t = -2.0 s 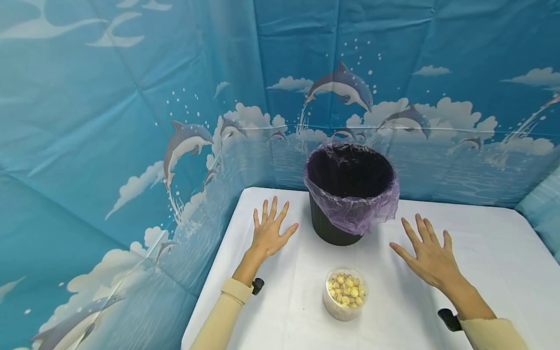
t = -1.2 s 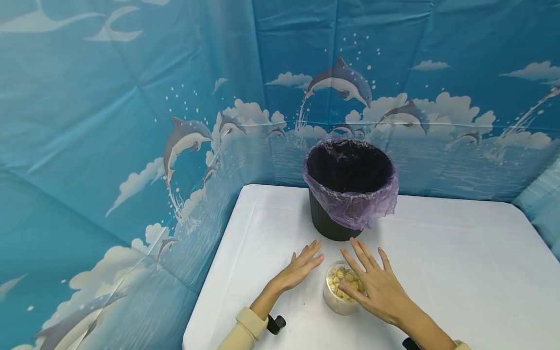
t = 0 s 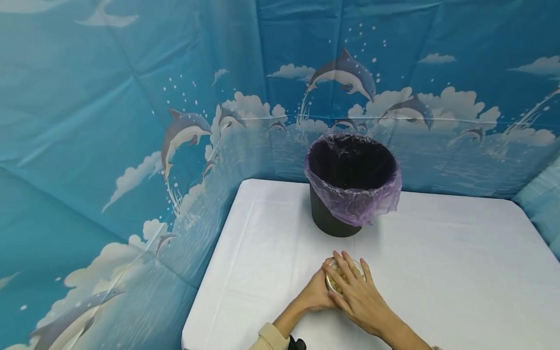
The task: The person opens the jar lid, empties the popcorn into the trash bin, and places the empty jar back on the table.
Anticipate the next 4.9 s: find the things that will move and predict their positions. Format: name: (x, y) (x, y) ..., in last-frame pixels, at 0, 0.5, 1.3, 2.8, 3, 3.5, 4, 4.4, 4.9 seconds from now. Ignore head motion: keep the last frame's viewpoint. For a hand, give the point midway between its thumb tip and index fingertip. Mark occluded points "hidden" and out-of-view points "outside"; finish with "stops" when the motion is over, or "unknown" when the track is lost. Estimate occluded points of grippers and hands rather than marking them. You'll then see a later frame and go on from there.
clear plastic jar: (334, 284) (338, 280) (330, 282) (323, 283) (326, 272) (330, 256) (327, 267) (333, 253) (327, 264)
clear round jar lid: (340, 275) (342, 270) (335, 266) (327, 264) (330, 256) (336, 244) (331, 256) (338, 243) (333, 254)
yellow popcorn: (335, 279) (339, 274) (331, 275) (324, 276) (327, 262) (330, 249) (327, 263) (332, 247) (327, 258)
left hand: (353, 279) (356, 273) (351, 268) (341, 271) (342, 259) (347, 253) (343, 264) (348, 254) (346, 261)
right hand: (335, 278) (337, 269) (328, 266) (319, 267) (321, 254) (326, 239) (322, 258) (333, 234) (324, 252)

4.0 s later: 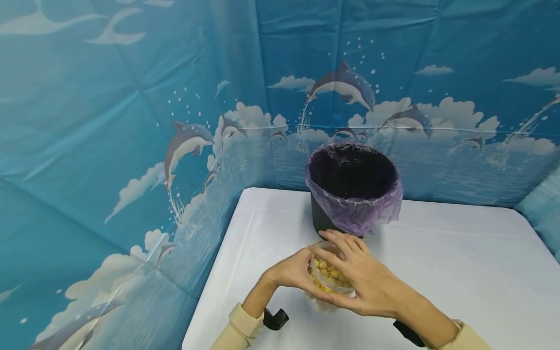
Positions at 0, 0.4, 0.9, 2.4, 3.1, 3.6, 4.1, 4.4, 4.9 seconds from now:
clear plastic jar: (329, 277) (334, 263) (328, 275) (306, 289) (303, 293) (289, 275) (282, 182) (296, 152) (314, 142)
clear round jar lid: (333, 265) (340, 253) (334, 264) (402, 286) (406, 289) stops
yellow popcorn: (329, 272) (334, 257) (328, 269) (308, 283) (305, 286) (290, 269) (283, 179) (298, 150) (322, 151)
left hand: (345, 273) (350, 262) (348, 270) (320, 283) (316, 287) (304, 267) (294, 178) (309, 148) (334, 145)
right hand: (324, 268) (335, 243) (326, 262) (393, 281) unknown

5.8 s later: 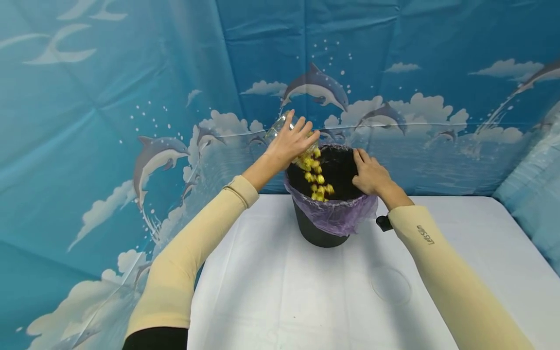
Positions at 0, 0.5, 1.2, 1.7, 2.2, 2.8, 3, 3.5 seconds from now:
clear plastic jar: (293, 137) (295, 131) (298, 137) (284, 157) (268, 205) (310, 286) (327, 304) (343, 318)
left hand: (314, 143) (324, 133) (320, 138) (295, 157) (279, 205) (323, 283) (339, 302) (352, 316)

